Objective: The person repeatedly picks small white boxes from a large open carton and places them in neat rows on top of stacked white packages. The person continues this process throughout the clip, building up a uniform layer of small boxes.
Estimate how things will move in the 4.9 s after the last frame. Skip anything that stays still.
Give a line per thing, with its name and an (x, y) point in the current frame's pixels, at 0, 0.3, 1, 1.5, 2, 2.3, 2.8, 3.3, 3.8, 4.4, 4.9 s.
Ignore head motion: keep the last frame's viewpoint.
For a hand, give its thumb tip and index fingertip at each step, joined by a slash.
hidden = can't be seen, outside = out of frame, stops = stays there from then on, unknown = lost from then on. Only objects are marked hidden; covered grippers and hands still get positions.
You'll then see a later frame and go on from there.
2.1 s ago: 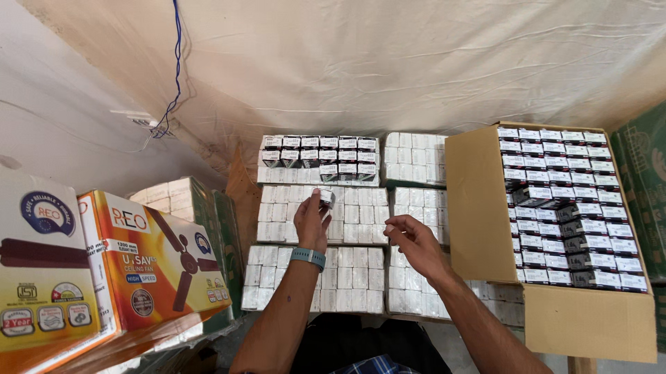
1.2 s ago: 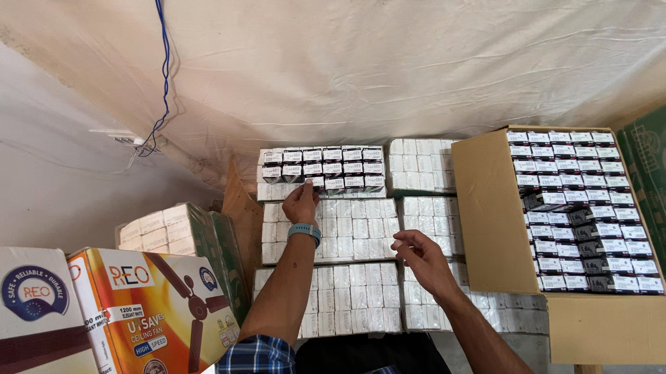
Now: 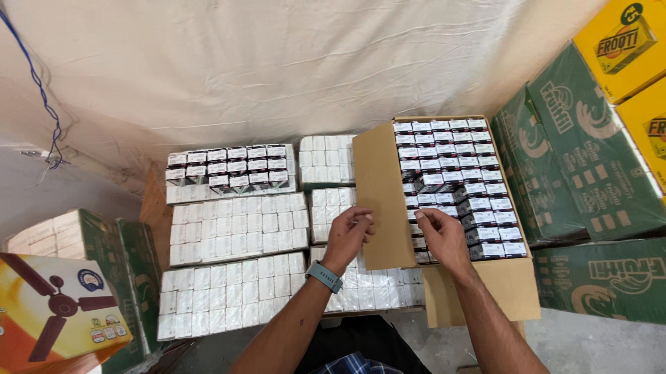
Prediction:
small black-and-white drink box: (430, 183) (430, 183) (432, 191) (378, 216) (265, 225) (210, 211) (195, 189) stops
left hand: (367, 216)/(369, 210) (416, 211)/(416, 203) (417, 211)/(416, 204) (362, 210)/(368, 218) (259, 222)/(259, 226) (197, 209)/(209, 213) (181, 189)/(197, 192) (198, 186)/(197, 188) (201, 197)/(194, 199) (374, 224)/(373, 212) (441, 210)/(438, 195)
right hand: (420, 215)/(415, 216) (439, 193)/(439, 184) (434, 198)/(441, 176) (387, 224)/(392, 204) (306, 243)/(305, 230) (280, 245)/(278, 234) (279, 243)/(280, 235) (289, 238)/(288, 234) (312, 235)/(310, 225) (423, 206)/(422, 200) (453, 191)/(450, 173)

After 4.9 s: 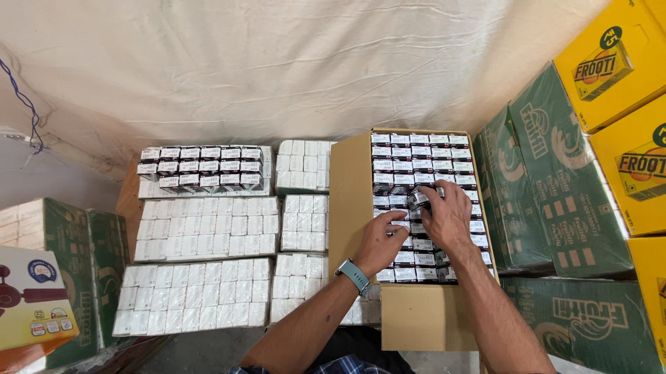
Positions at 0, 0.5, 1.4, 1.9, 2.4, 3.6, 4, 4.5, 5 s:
small black-and-white drink box: (420, 197) (399, 208) (214, 213) (145, 192) (160, 189) (158, 184) (162, 185) (151, 187) (151, 187)
left hand: (405, 230)/(406, 213) (391, 232)/(384, 208) (204, 217)/(206, 214) (132, 194)/(136, 195) (143, 189)/(149, 192) (147, 183)/(135, 180) (156, 176)/(150, 170) (153, 187)/(135, 183) (332, 229)/(330, 210)
right hand: (425, 209)/(424, 190) (398, 212)/(416, 193) (241, 250)/(242, 232) (261, 243)/(260, 236) (260, 237)/(259, 232) (278, 240)/(276, 236) (286, 243)/(284, 238) (301, 239)/(300, 234) (411, 228)/(401, 236)

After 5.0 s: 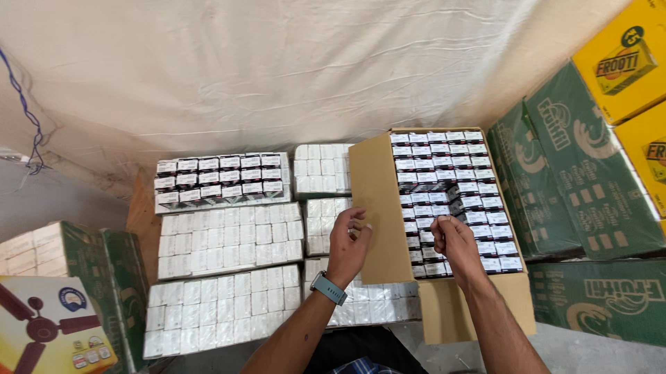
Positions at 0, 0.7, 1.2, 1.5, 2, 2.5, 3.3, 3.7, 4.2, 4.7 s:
small black-and-white drink box: (407, 180) (408, 187) (413, 200) (375, 220) (310, 232) (273, 202) stops
left hand: (364, 227)/(360, 209) (414, 213)/(398, 187) (428, 218)/(406, 190) (373, 219)/(377, 221) (296, 237)/(305, 241) (269, 222)/(261, 205) (272, 226)/(259, 207) (289, 233)/(285, 219) (396, 232)/(399, 219) (411, 199)/(405, 180)
right hand: (441, 221)/(431, 230) (416, 195)/(414, 175) (425, 199)/(435, 184) (395, 216)/(391, 205) (309, 241)/(310, 220) (275, 212)/(274, 194) (279, 218)/(287, 205) (332, 226)/(329, 213) (426, 216)/(428, 203) (437, 198)/(435, 174)

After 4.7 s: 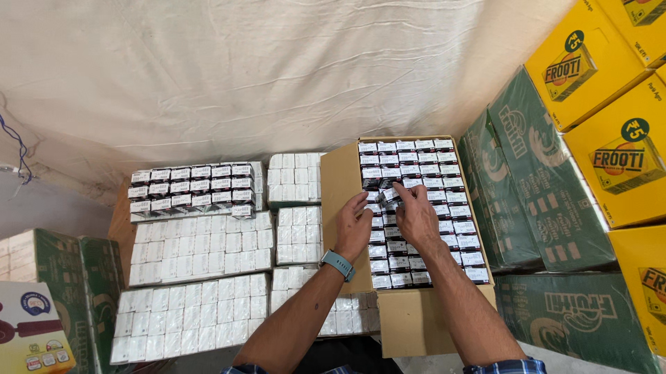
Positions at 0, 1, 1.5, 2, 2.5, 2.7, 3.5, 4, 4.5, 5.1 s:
small black-and-white drink box: (389, 196) (286, 247) (216, 217) (223, 212) stops
small black-and-white drink box: hidden (411, 185) (411, 185) (411, 185) (411, 185) (411, 185) (406, 192) (406, 192) (371, 209) (251, 231)
left hand: (371, 211)/(367, 192) (285, 252)/(279, 236) (209, 227)/(204, 212) (216, 218)/(215, 216) (212, 217)/(212, 216) (218, 226)/(216, 220) (383, 214)/(382, 197) (390, 214)/(388, 195) (373, 212)/(372, 197) (253, 242)/(246, 227)
right hand: (399, 210)/(397, 186) (306, 245)/(309, 231) (272, 253)/(275, 243) (261, 252)/(265, 244) (273, 252)/(277, 245) (294, 249)/(297, 240) (404, 196)/(405, 190) (406, 202)/(411, 185) (399, 199)/(384, 202) (311, 237)/(306, 226)

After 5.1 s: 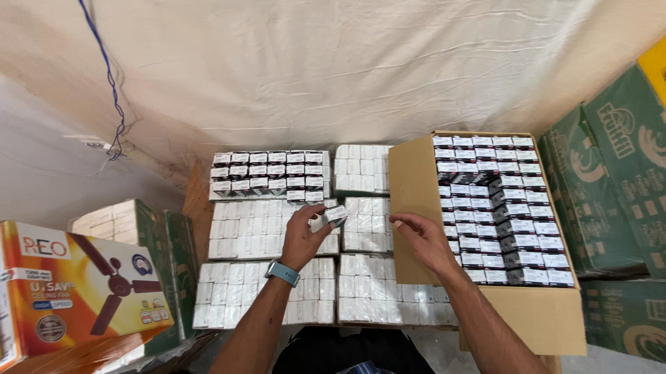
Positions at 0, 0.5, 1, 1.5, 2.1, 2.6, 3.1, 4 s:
small black-and-white drink box: (332, 215) (274, 206) (275, 200) stops
small black-and-white drink box: hidden hidden hidden hidden hidden hidden (534, 277) (505, 273)
left hand: (334, 226)/(327, 211) (273, 213)/(267, 198) (266, 204)/(267, 202) (271, 199)/(270, 200) (274, 211)/(267, 198) (409, 239)/(415, 226) (496, 266)/(504, 261) (490, 269)/(498, 260)
right hand: (397, 225)/(390, 214) (355, 222)/(351, 215) (344, 230)/(342, 225) (345, 230)/(343, 225) (372, 233)/(369, 227) (485, 244)/(485, 236) (533, 277)/(548, 273) (506, 276)/(519, 265)

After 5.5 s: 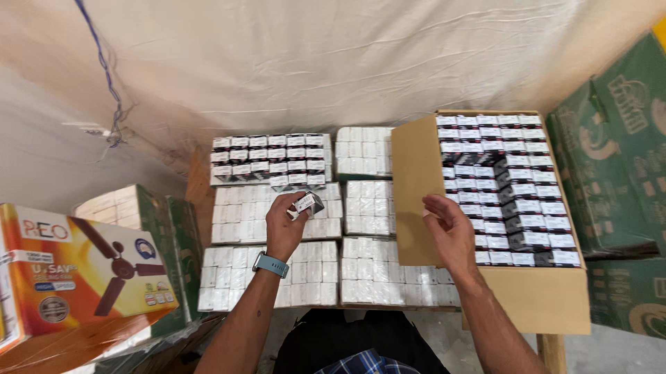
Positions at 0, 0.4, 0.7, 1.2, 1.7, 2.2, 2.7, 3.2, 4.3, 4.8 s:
small black-and-white drink box: (305, 205) (255, 192) (259, 184) stops
small black-and-white drink box: (451, 150) (451, 150) (451, 150) (451, 150) (451, 150) (451, 150) (451, 150) (450, 157) (377, 190) (256, 199)
left hand: (310, 213)/(306, 192) (252, 199)/(253, 184) (255, 191)/(256, 176) (259, 187)/(256, 182) (253, 186)/(248, 183) (341, 177)/(345, 173) (440, 166)/(435, 159) (447, 173)/(437, 152) (383, 197)/(369, 182) (258, 207)/(254, 192)
right hand: (423, 217)/(426, 196) (367, 211)/(369, 196) (335, 212)/(338, 197) (337, 213)/(340, 199) (347, 214)/(351, 201) (441, 209)/(444, 196) (474, 168)/(475, 157) (460, 165)/(462, 147) (431, 200)/(432, 195) (326, 226)/(325, 218)

